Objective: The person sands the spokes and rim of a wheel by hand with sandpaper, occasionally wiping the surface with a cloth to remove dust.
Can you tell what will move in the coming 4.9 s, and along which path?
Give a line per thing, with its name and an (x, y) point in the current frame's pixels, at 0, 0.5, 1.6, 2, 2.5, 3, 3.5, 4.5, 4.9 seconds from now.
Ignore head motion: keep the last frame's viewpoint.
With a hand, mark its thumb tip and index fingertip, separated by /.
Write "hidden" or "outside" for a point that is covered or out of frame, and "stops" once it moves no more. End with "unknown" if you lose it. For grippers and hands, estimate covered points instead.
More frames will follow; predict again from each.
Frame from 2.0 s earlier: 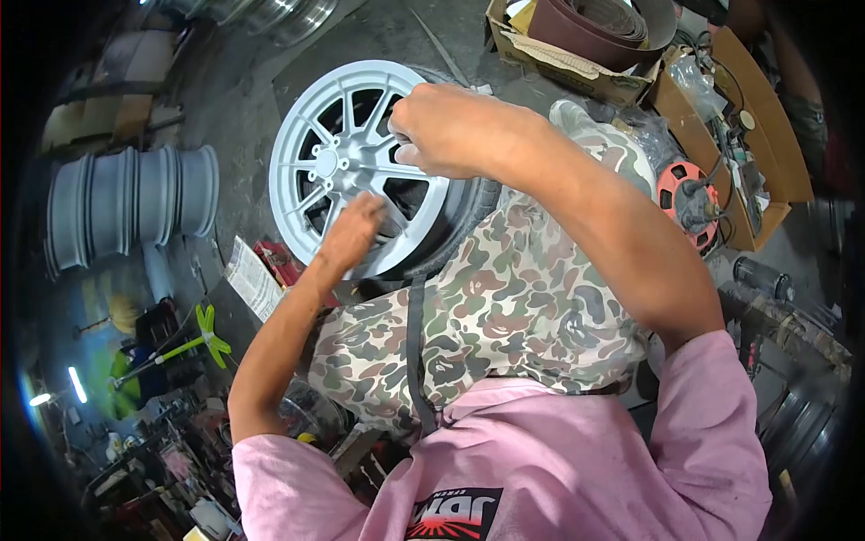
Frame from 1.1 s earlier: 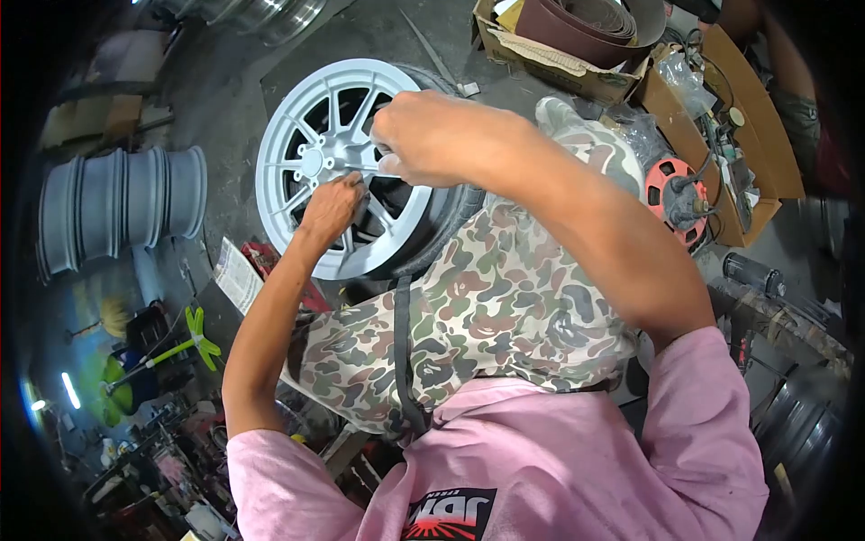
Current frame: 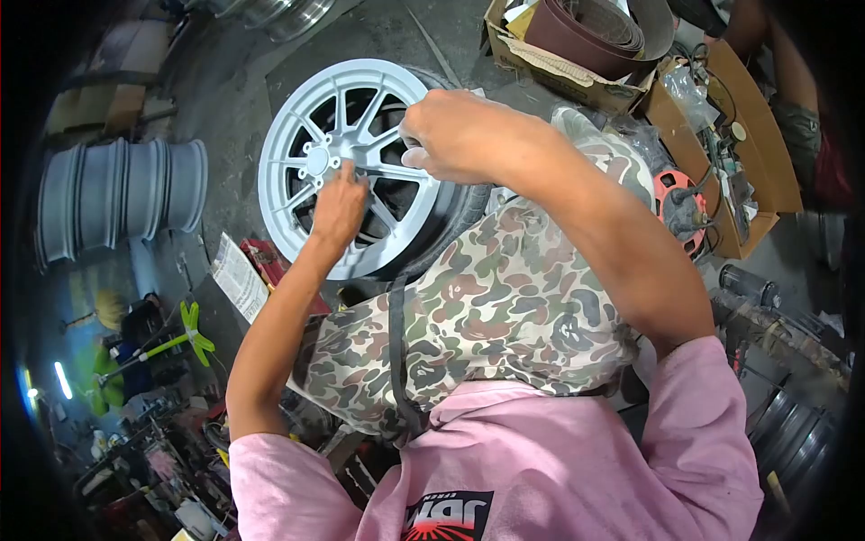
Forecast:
light grey spoked wheel: (350, 168) (350, 168) (332, 173) (334, 176) (298, 198) (320, 193) (324, 192) (333, 187) (334, 184)
folded grey sandpaper piece: hidden hidden (448, 153) (446, 155) (357, 169) (375, 200) (378, 239) (387, 237) (385, 239)
pale sandpaper piece: (361, 176) (381, 200) (404, 225) (403, 225) (324, 141) hidden hidden hidden hidden
left hand: (361, 195)/(362, 190) (387, 213)/(382, 214) (415, 223)/(413, 221) (408, 224)/(407, 230) (299, 128)/(325, 145) (294, 192)/(286, 200) (279, 196)/(274, 200) (271, 197)/(266, 203) (266, 195)/(262, 204)
right hand: (413, 159)/(429, 143) (421, 159)/(438, 146) (438, 162)/(449, 150) (435, 164)/(448, 150) (358, 156)/(375, 160) (379, 210)/(377, 196) (379, 248)/(389, 244) (381, 237)/(390, 235) (386, 242)/(388, 243)

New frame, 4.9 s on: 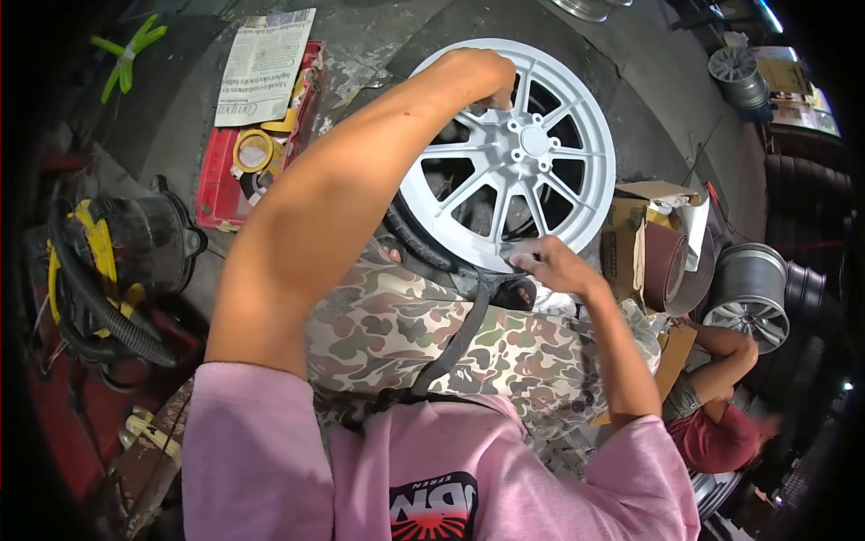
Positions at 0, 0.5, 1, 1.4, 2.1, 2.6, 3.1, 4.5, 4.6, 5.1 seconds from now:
folded grey sandpaper piece: (515, 253) (558, 246) (624, 190) (619, 178) (600, 246) (496, 245) (497, 250) (519, 194) (520, 190) (503, 189)
left hand: (510, 107)/(480, 92) (506, 108)/(467, 97) (413, 109)/(384, 106) (431, 97)/(403, 106) (436, 77)/(417, 74) (439, 83)/(411, 97) (445, 83)/(418, 97) stops
right hand: (518, 259)/(508, 254) (556, 254)/(553, 253) (626, 185)/(618, 184) (621, 170)/(614, 178) (609, 240)/(607, 228) (505, 254)/(509, 251) (511, 259)/(515, 254) (523, 204)/(527, 202) (523, 197)/(528, 198) (518, 203)/(511, 195)

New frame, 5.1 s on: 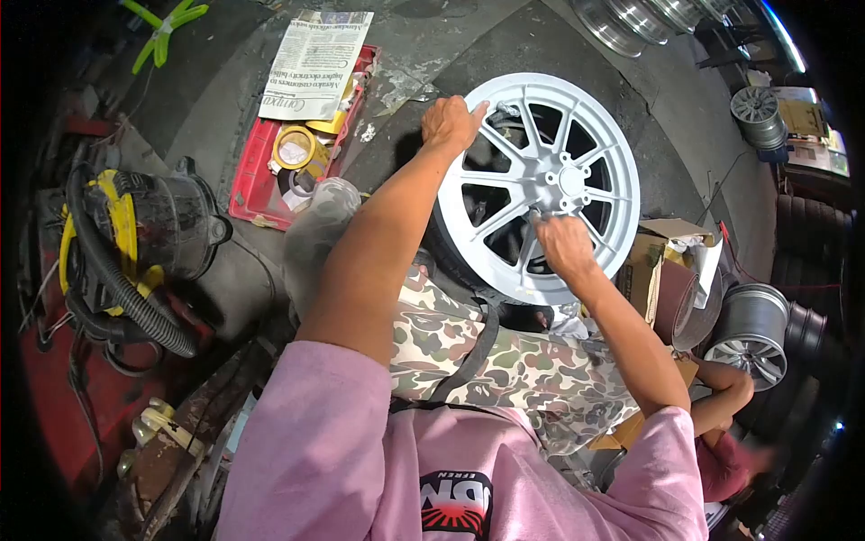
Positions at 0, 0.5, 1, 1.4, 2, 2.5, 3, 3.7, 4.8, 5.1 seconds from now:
folded grey sandpaper piece: (534, 216) (543, 218) (557, 227) (526, 257) (536, 240) (522, 220) (512, 243) (532, 220) (544, 211) (550, 219)
right hand: (547, 232)/(540, 223) (551, 230)/(550, 224) (564, 236)/(563, 232) (536, 260)/(539, 262) (532, 246)/(538, 256) (522, 242)/(524, 227) (520, 258)/(519, 240) (526, 243)/(529, 236) (553, 228)/(553, 233) (561, 232)/(562, 239)

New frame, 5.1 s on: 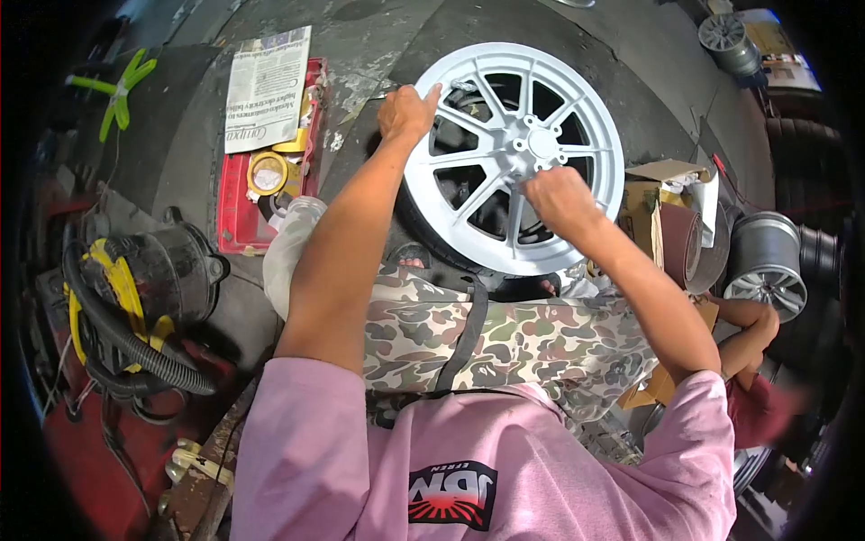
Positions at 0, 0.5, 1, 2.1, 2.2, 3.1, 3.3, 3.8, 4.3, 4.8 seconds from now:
folded grey sandpaper piece: (524, 185) (514, 187) (524, 180) (522, 191) (510, 192) (587, 253) (592, 252) (615, 243) (640, 251) (590, 249)
pale sandpaper piece: hidden hidden hidden hidden hidden hidden hidden (481, 137) (506, 186) (530, 237)
left hand: (442, 88)/(411, 102) (437, 89)/(414, 103) (440, 91)/(417, 106) (440, 90)/(413, 104) (439, 90)/(411, 103) (415, 98)/(396, 87) (413, 89)/(396, 76) (480, 142)/(473, 137) (497, 239)/(495, 230) (523, 244)/(524, 253)
right hand: (538, 197)/(541, 203) (524, 194)/(527, 199) (534, 186)/(537, 188) (512, 199)/(514, 198) (508, 200)/(511, 197) (598, 254)/(593, 252) (603, 254)/(595, 252) (611, 244)/(610, 237) (638, 258)/(636, 243) (591, 251)/(588, 242)

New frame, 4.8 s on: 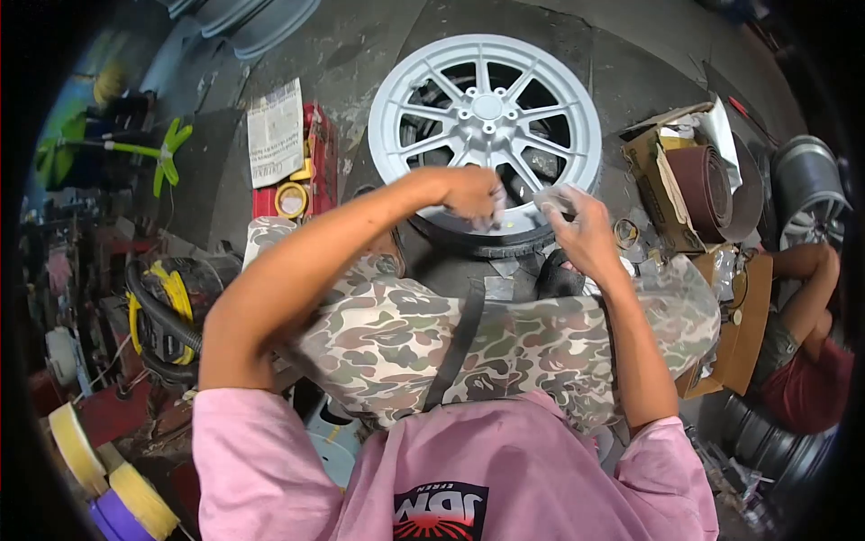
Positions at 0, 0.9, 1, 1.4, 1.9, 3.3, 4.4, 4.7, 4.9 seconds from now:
folded grey sandpaper piece: (553, 202) (474, 201) (457, 196) (444, 191) (461, 199) (437, 196) (480, 170) (489, 203) (489, 185)
pale sandpaper piece: (495, 207) (457, 282) (467, 299) (454, 309) (457, 310) (444, 312) (451, 322) (433, 322) (436, 326)
left hand: (486, 215)/(495, 225) (461, 341)/(463, 321) (475, 359)/(481, 330) (454, 376)/(466, 351) (459, 387)/(469, 378) (444, 381)/(450, 360) (449, 387)/(470, 365) (429, 390)/(447, 359) (433, 393)/(443, 366)
right hand: (552, 203)/(551, 195) (469, 210)/(469, 208) (455, 207)/(457, 205) (445, 200)/(444, 195) (455, 205)/(457, 201) (437, 210)/(429, 197) (498, 176)/(480, 164) (509, 211)/(487, 203) (504, 202)/(491, 192)

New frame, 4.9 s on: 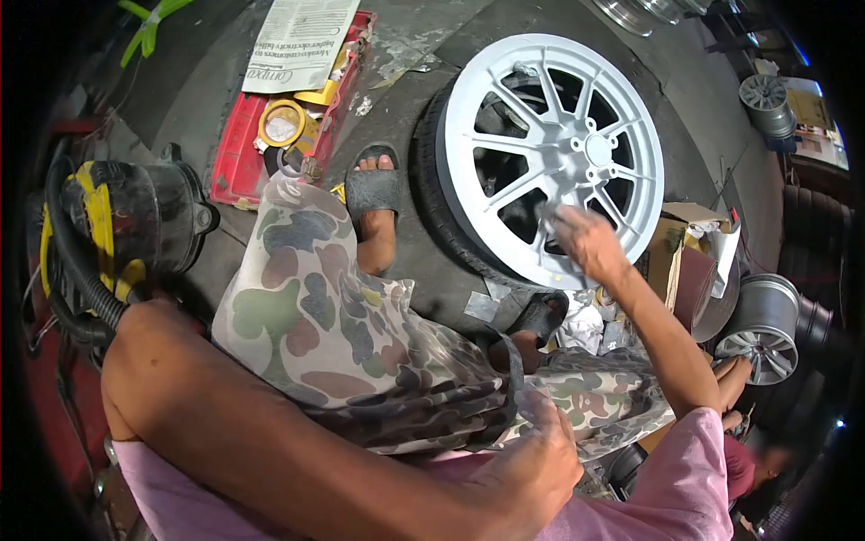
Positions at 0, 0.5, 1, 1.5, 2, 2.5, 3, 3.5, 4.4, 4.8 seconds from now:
folded grey sandpaper piece: (549, 218) (560, 200) (577, 240) (571, 253) (591, 248) (605, 258) (592, 249) (571, 254) (553, 263) (544, 264)
pale sandpaper piece: (532, 404) (530, 406) (530, 401) (553, 393) (551, 387) (562, 371) (572, 351) (571, 354) (572, 379) (569, 395)
left hand: (535, 481)/(539, 451) (534, 482)/(537, 455) (527, 483)/(532, 452) (549, 477)/(552, 457) (542, 461)/(547, 428) (562, 443)/(554, 418) (578, 419)/(568, 396) (579, 430)/(567, 400) (571, 460)/(564, 436) (565, 481)/(570, 459)
right hand: (558, 244)/(547, 225) (566, 225)/(559, 206) (584, 245)/(570, 250) (567, 257)/(570, 263) (584, 254)/(592, 258) (597, 260)/(599, 261) (587, 259)/(589, 260) (569, 266)/(570, 263) (553, 282)/(555, 268) (538, 285)/(540, 265)

